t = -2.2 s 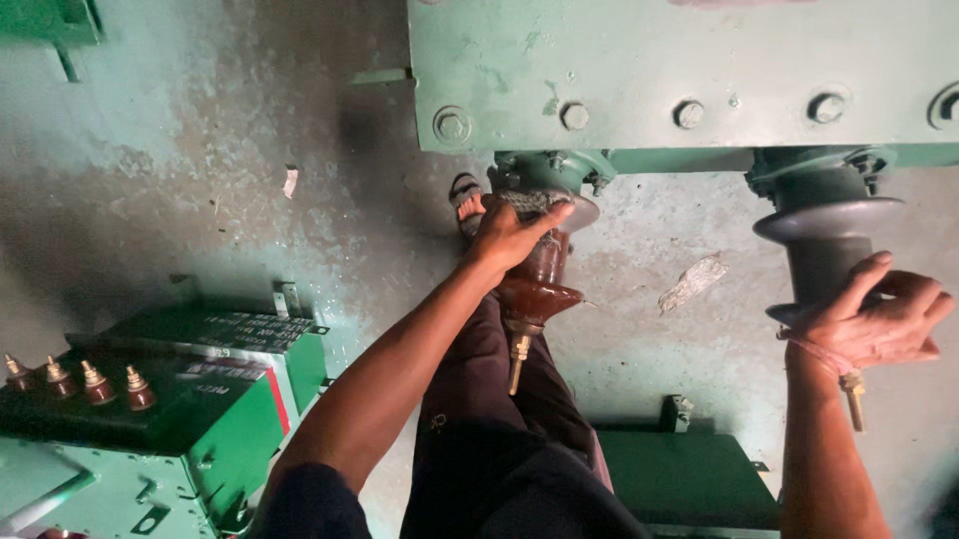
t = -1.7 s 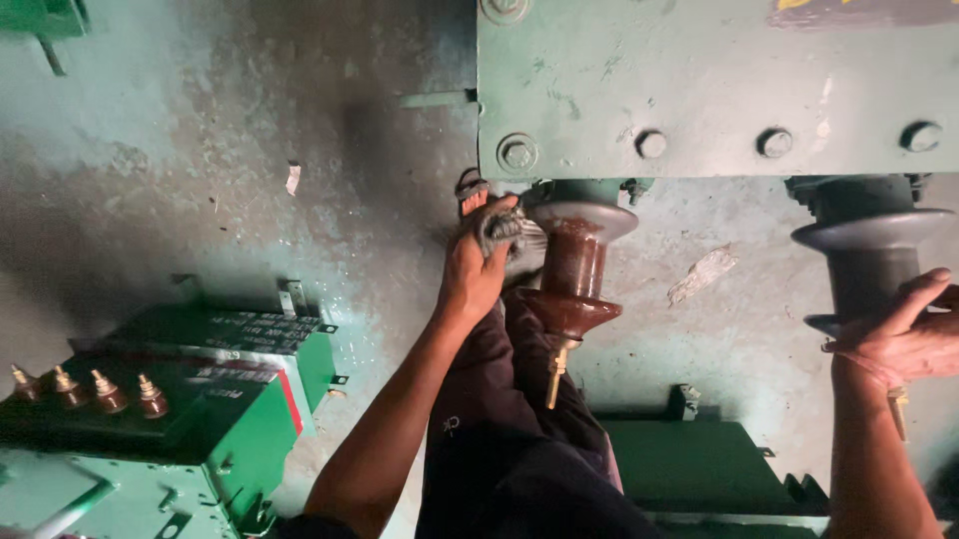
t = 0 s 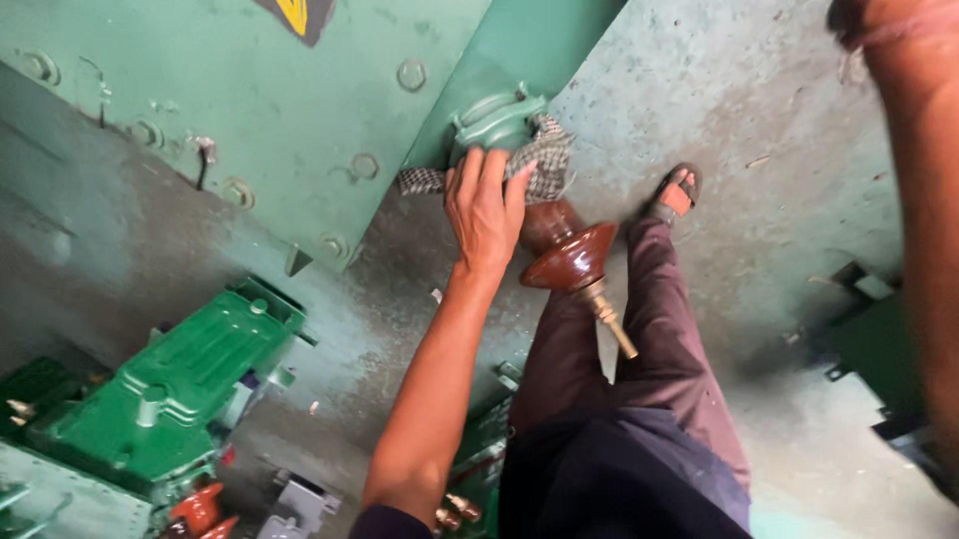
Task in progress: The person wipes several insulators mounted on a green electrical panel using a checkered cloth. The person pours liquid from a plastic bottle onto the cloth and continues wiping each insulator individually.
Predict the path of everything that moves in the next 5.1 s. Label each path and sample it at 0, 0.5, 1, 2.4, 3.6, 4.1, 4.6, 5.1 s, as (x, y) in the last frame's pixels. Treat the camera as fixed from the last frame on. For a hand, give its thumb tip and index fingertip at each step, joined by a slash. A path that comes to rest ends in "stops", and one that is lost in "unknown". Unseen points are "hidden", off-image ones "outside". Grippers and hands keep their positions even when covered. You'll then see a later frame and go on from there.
checkered cloth: (536, 157) (493, 195) (503, 181) (567, 163) (476, 273) (628, 105) (586, 206) (602, 204)
left hand: (523, 179)/(507, 162) (495, 194)/(484, 161) (500, 182)/(488, 170) (546, 178)/(538, 173) (534, 217)/(510, 208) (533, 159)/(575, 140) (558, 193)/(578, 172) (573, 200)/(591, 184)

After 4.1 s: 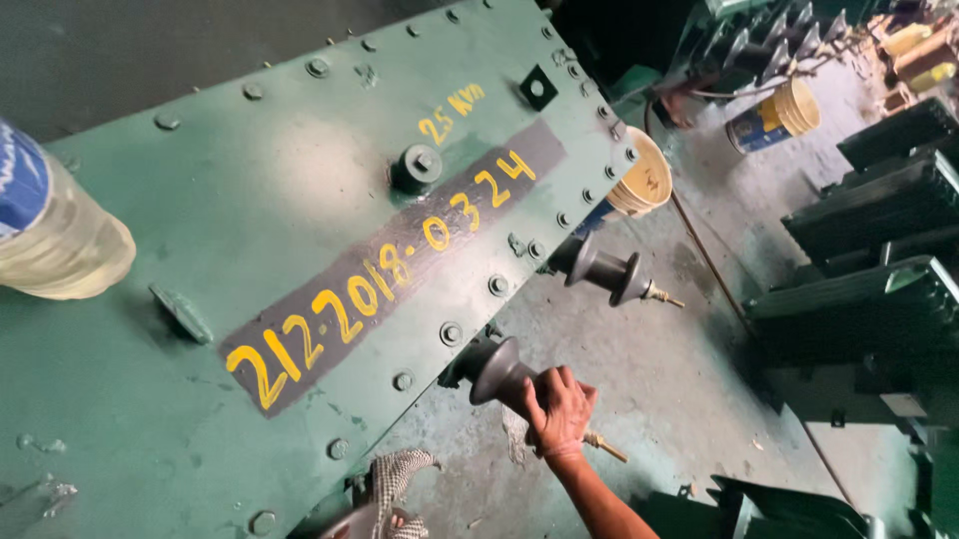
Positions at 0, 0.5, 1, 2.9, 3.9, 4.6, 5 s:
checkered cloth: (394, 482) outside outside outside outside outside (272, 535)
left hand: (306, 530)/(346, 511) outside outside outside/(360, 538) outside/(351, 533) (276, 529)/(317, 501) (280, 513)/(352, 476)

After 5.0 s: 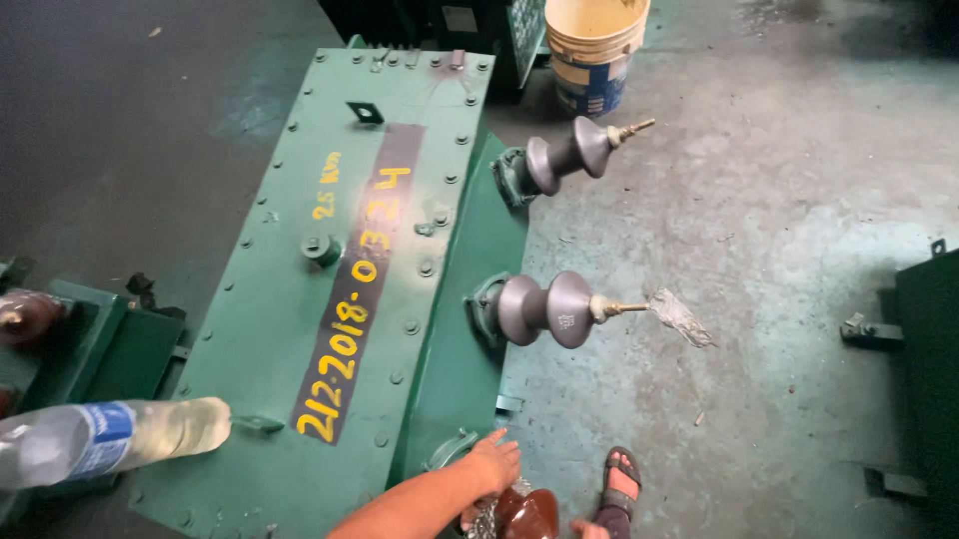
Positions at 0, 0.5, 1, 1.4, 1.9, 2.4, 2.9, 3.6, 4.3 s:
checkered cloth: (482, 517) outside (522, 487) outside outside outside outside outside outside
left hand: (478, 500)/(515, 450) outside/(514, 465) outside/(513, 473) (453, 533)/(483, 489) outside (399, 478)/(387, 451) (407, 482)/(398, 457) (404, 502)/(396, 474) (405, 513)/(399, 490)
right hand: (540, 531)/(574, 503) outside outside outside outside (502, 520)/(536, 477) outside/(547, 501) outside/(552, 503) outside/(533, 504)

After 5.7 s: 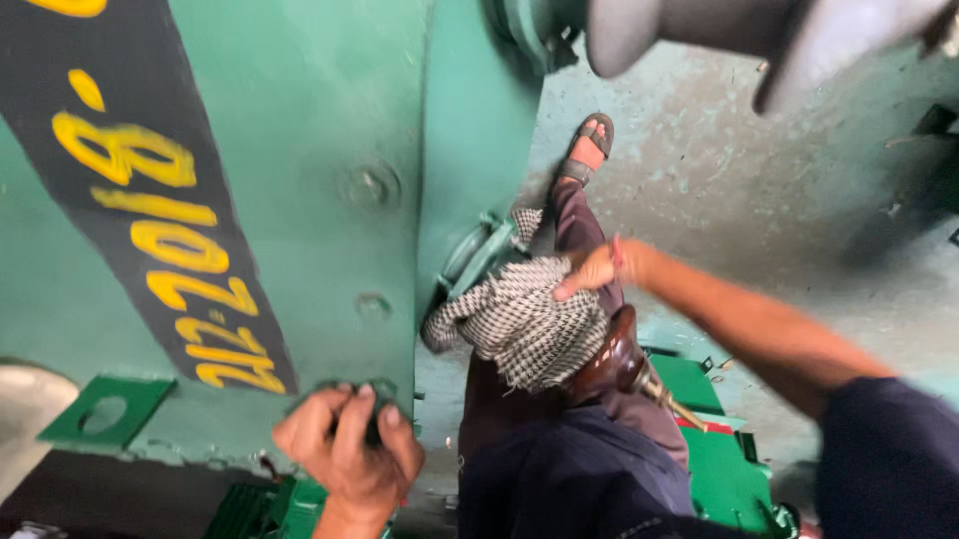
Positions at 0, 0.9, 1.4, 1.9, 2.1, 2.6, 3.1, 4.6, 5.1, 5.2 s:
checkered cloth: (532, 319) (519, 304) (482, 305) (475, 310) (486, 310) (542, 354) (475, 236) (550, 177) (529, 197) (537, 189)
left hand: (386, 401)/(368, 393) (404, 333)/(404, 321) (360, 331)/(356, 319) (353, 331)/(346, 319) (345, 325)/(338, 312) (355, 319)/(348, 306) (367, 333)/(360, 318) unknown
right hand: (553, 308)/(532, 274) (530, 346)/(546, 328) (445, 287)/(486, 232) (457, 340)/(491, 307) (462, 349)/(500, 306) (510, 367)/(524, 358) (502, 245)/(491, 234) (521, 309)/(536, 256) (525, 262)/(511, 233) (530, 259)/(515, 234)

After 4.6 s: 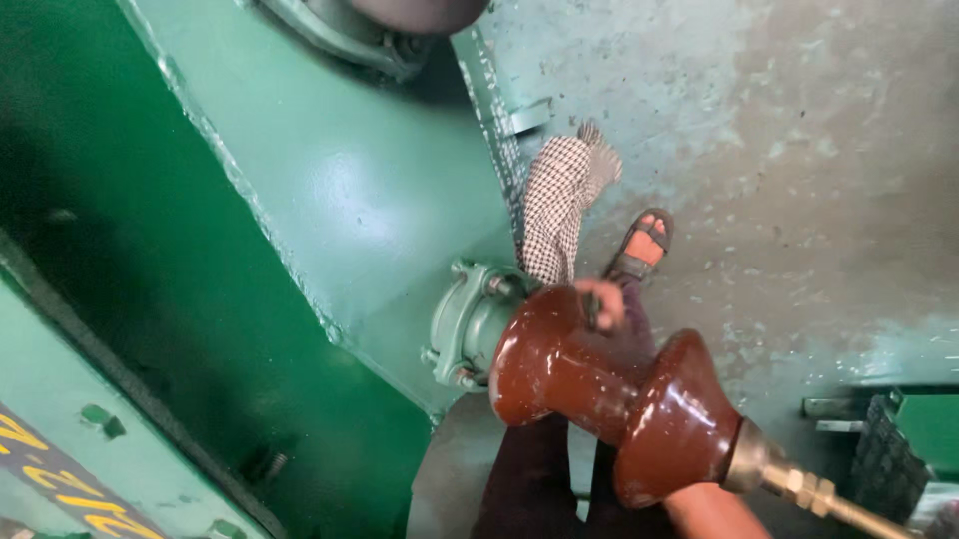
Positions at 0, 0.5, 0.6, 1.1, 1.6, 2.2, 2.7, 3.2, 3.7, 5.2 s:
checkered cloth: (560, 202) (558, 234) (564, 221) (585, 246) (551, 185) (549, 299) (598, 178) (521, 368) (559, 361) (543, 289)
right hand: (581, 373)/(580, 300) (574, 312)/(557, 282) (577, 306)/(562, 281) (600, 320)/(582, 312) (590, 310)/(599, 295) (591, 288)/(614, 264) (598, 285)/(622, 269) (556, 351)/(590, 335) (542, 220)/(591, 207) (532, 338)/(555, 299)

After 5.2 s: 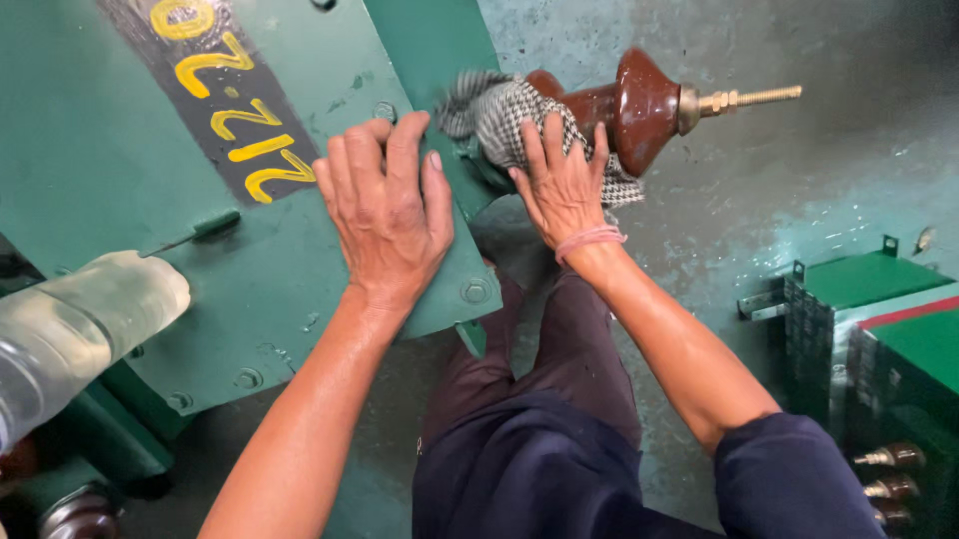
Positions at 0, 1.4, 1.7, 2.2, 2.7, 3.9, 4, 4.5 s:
checkered cloth: (524, 127) (640, 277) (585, 244) (854, 161) outside (521, 125) (534, 119) (521, 113)
left hand: (432, 161)/(418, 116) (598, 302)/(590, 286) (524, 319)/(522, 324) outside (735, 220)/(692, 216) (531, 95)/(512, 171) (526, 86)/(518, 162) (498, 164)/(532, 185)
right hand: (520, 177)/(534, 131) (677, 261)/(658, 222) (737, 70)/(761, 94) outside outside outside outside outside

